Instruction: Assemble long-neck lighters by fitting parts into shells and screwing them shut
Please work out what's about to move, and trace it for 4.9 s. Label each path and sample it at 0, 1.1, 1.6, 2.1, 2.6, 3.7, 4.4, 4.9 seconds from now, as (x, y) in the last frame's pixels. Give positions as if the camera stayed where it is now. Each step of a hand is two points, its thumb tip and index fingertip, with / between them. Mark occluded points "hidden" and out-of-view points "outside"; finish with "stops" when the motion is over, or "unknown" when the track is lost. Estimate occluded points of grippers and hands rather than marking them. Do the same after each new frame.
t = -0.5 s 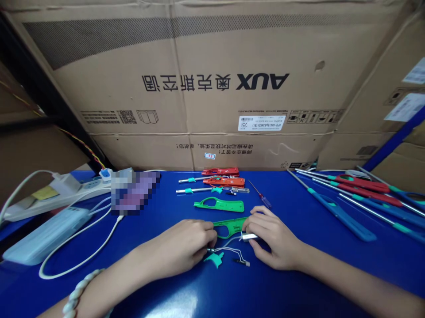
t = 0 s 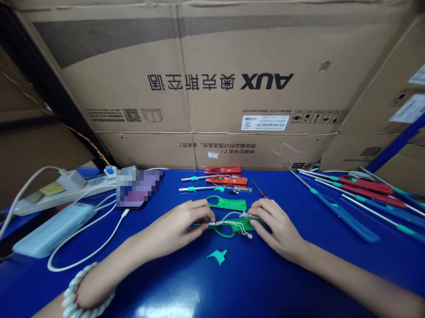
left hand: (206, 223)/(215, 227) (205, 221)/(209, 226) (206, 223)/(207, 229) (206, 224)/(207, 227) (210, 226)/(213, 224) (222, 222)/(221, 228) (231, 225)/(230, 229) (228, 224)/(233, 231)
right hand: (253, 219)/(248, 218) (246, 226)/(244, 226) (246, 226)/(243, 226) (247, 226)/(245, 228) (248, 227)/(241, 218) (254, 231)/(236, 230) (255, 230)/(237, 231) (253, 230)/(233, 228)

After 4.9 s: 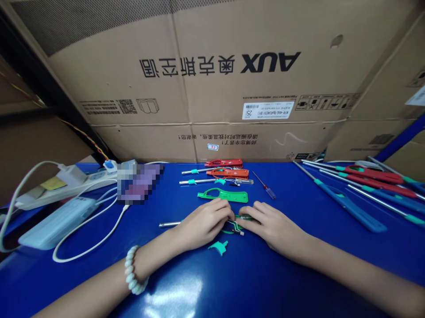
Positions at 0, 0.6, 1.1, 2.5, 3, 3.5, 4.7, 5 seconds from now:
left hand: (229, 216)/(235, 223) (221, 214)/(227, 222) (224, 219)/(220, 222) (219, 219)/(225, 223) (216, 218)/(224, 222) (218, 220)/(227, 221) (219, 222)/(230, 224) (220, 226)/(232, 228)
right hand: (254, 222)/(235, 220) (252, 222)/(234, 221) (252, 222)/(234, 220) (251, 223)/(234, 220) (254, 220)/(236, 221) (251, 221)/(235, 220) (260, 224)/(238, 220) (259, 226)/(242, 226)

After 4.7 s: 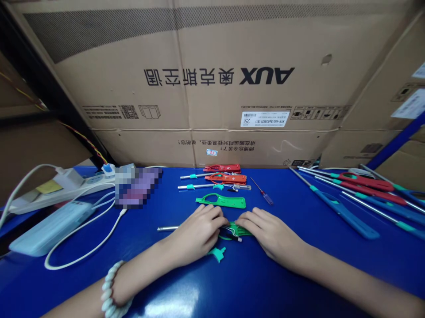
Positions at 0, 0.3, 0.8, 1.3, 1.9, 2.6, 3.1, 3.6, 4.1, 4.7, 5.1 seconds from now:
lighter mechanism with long metal neck: (214, 227) (214, 230) (214, 230) (223, 229) (224, 228) (225, 227) (225, 227) (219, 230) stops
teal plastic trigger: (218, 254) (218, 254) (218, 254) (218, 253) (220, 234) (221, 235) (224, 234) (228, 232) (231, 230) stops
left hand: (217, 228)/(228, 230) (218, 232)/(230, 234) (218, 230)/(231, 231) (219, 262)/(221, 252) (218, 233)/(221, 237) (219, 230)/(220, 235) (221, 229)/(223, 233) (226, 227)/(228, 230) (227, 226)/(231, 229) (228, 226)/(232, 229) (229, 224)/(234, 227)
right hand: (257, 230)/(236, 226) (257, 232)/(239, 232) (254, 233)/(236, 230) (247, 241)/(243, 240) (244, 234)/(244, 238) (246, 228)/(244, 234) (247, 228)/(242, 234) (246, 228)/(243, 235) stops

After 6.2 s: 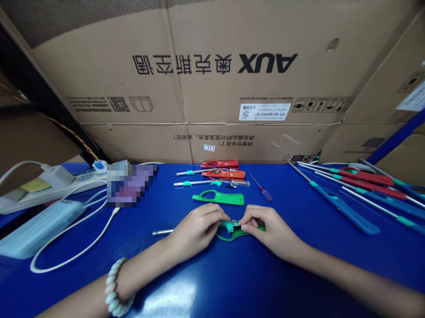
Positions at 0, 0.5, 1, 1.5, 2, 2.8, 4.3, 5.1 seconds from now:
green lighter shell half, inner side up: (235, 232) (235, 233) (235, 232) (236, 232) (235, 232) (236, 230) (236, 227) (235, 224)
lighter mechanism with long metal neck: (215, 228) (214, 228) (215, 228) (215, 227) (214, 227) (214, 228) (215, 224) (214, 218)
left hand: (222, 221)/(232, 223) (223, 222)/(231, 228) (223, 223)/(230, 230) (222, 222)/(229, 229) (222, 222)/(229, 230) (224, 233)/(224, 239) (228, 235)/(223, 236) (214, 214)/(216, 220)
right hand: (242, 226)/(241, 232) (243, 227)/(244, 233) (243, 229)/(244, 234) (241, 228)/(243, 236) (244, 226)/(244, 234) (248, 233)/(244, 239) (249, 224)/(248, 232) (249, 221)/(240, 224)

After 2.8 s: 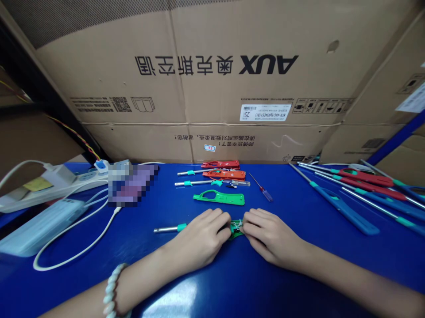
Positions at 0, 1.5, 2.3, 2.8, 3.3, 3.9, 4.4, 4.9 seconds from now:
lighter mechanism with long metal neck: (215, 227) (216, 223) (215, 218) (215, 219) (210, 222) stops
left hand: (224, 232)/(225, 238) (229, 234)/(224, 236) (215, 213)/(217, 219) (219, 219)/(218, 221) (208, 204)/(214, 205) (206, 201)/(211, 201) (207, 204)/(215, 195) (210, 201)/(213, 204)
right hand: (249, 232)/(244, 239) (249, 223)/(248, 232) (250, 221)/(240, 223) (249, 217)/(243, 225) (251, 204)/(242, 203) (247, 207)/(236, 195) (247, 203)/(235, 195) (248, 199)/(243, 200)

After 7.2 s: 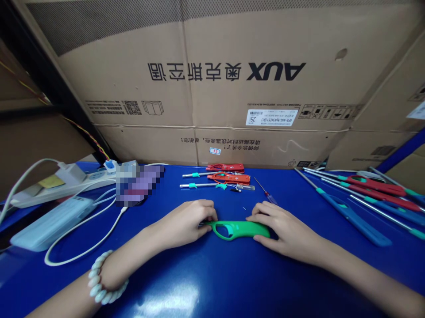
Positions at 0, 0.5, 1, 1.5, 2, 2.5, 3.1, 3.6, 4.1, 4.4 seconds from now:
green lighter shell half, inner side up: (239, 234) (239, 235) (240, 230) (240, 223) (239, 223) (244, 238) (244, 220) (251, 217) (245, 233) (244, 236)
green lighter shell cover half: (239, 228) (239, 229) (239, 224) (239, 217) (239, 219) (244, 235) (244, 216) (251, 214) (245, 230) (245, 232)
lighter mechanism with long metal neck: hidden hidden (206, 216) (205, 213) (172, 209) (176, 228) (222, 212) (223, 208) (176, 221) (178, 221)
left hand: (208, 225)/(216, 227) (208, 225)/(213, 227) (215, 221)/(220, 219) (215, 217)/(218, 219) (222, 215)/(219, 216) (232, 233)/(234, 231) (226, 221)/(228, 200) (212, 207)/(204, 207) (224, 227)/(219, 233) (226, 229)/(223, 232)
right hand: (256, 234)/(246, 225) (252, 239)/(249, 229) (254, 232)/(254, 229) (255, 225)/(253, 225) (255, 226)/(255, 227) (251, 231)/(251, 242) (254, 226)/(256, 225) (256, 220)/(263, 223) (261, 229)/(255, 234) (262, 232)/(252, 236)

